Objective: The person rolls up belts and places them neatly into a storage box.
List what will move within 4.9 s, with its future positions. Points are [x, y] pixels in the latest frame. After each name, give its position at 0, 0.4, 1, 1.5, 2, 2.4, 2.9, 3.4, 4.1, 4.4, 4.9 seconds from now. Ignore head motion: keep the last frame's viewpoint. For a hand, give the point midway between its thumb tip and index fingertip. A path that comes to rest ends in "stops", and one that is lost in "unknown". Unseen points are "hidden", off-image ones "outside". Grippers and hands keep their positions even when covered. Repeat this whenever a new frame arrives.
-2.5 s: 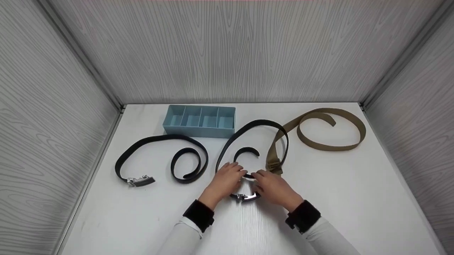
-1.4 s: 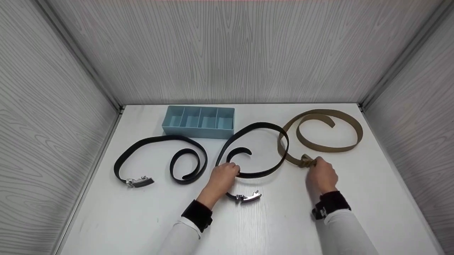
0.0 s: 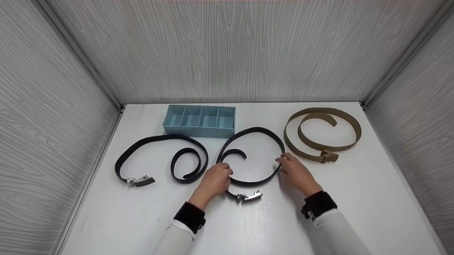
black leather belt: [245, 157] [245, 160] [246, 162] [250, 163] [245, 167] [251, 165] stops
left hand: [226, 172] [232, 166] [241, 161] [239, 173] [228, 176] [223, 176] [223, 180] [222, 181] [228, 184] [228, 183] [230, 175]
right hand: [276, 161] [268, 173] [266, 176] [267, 174] [276, 170] [282, 168] [284, 168] [286, 172] [245, 179] [240, 179] [240, 181]

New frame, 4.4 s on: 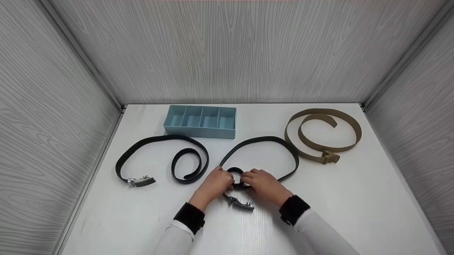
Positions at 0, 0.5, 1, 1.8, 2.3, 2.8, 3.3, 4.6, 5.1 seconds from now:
black leather belt: [253, 166] [253, 166] [252, 166] [257, 175] [268, 177] [262, 180] [266, 184] [268, 172] [268, 164]
left hand: [228, 183] [231, 176] [231, 173] [226, 171] [225, 171] [229, 171] [231, 172] [225, 169] [227, 170]
right hand: [241, 180] [240, 182] [239, 184] [295, 162] [313, 169] [289, 159] [290, 160] [245, 206] [242, 180]

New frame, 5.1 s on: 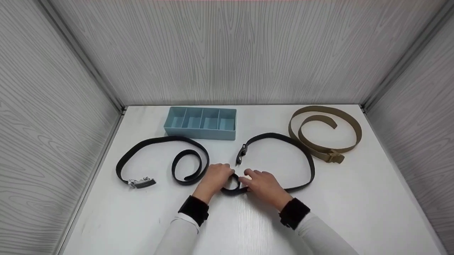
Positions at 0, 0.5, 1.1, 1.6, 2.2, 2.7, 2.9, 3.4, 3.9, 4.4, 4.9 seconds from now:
black leather belt: [268, 166] [262, 161] [259, 160] [256, 161] [254, 162] [253, 161] [253, 161] [252, 162] stops
left hand: [227, 171] [227, 172] [218, 176] [220, 177] [220, 175] [221, 175] stops
right hand: [242, 181] [237, 184] [236, 184] [234, 186] [237, 186] [233, 187] [234, 186] [236, 188] stops

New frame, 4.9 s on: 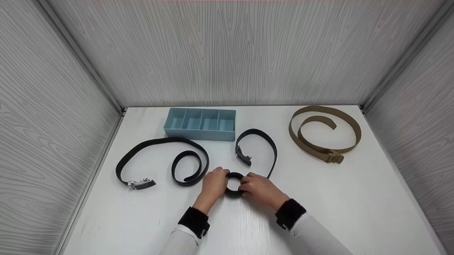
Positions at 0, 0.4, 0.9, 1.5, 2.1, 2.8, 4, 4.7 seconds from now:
black leather belt: [250, 165] [249, 165] [249, 166] [249, 169] [249, 170] [252, 177] [250, 175] [246, 172]
right hand: [239, 189] [236, 190] [238, 191] [238, 194] [235, 193] [277, 169] [234, 191] [236, 189]

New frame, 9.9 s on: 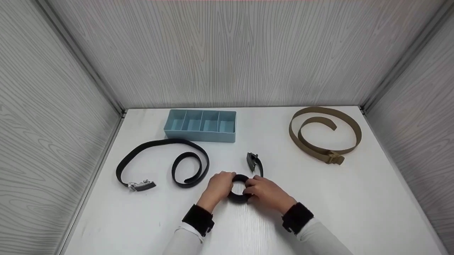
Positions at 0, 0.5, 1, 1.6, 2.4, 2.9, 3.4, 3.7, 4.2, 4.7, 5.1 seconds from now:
black leather belt: [245, 181] [245, 181] [243, 189] [244, 190] [240, 191] [238, 190] [240, 183] [241, 182] [240, 183] [239, 183] [239, 172]
left hand: [228, 178] [227, 179] [229, 176] [230, 176] [231, 178] [231, 177] [226, 180] [225, 178] [227, 176] [228, 171] [229, 163]
right hand: [243, 195] [240, 195] [250, 181] [259, 177] [242, 184] [242, 188] [246, 185] [245, 185] [245, 184] [243, 186] [241, 179]

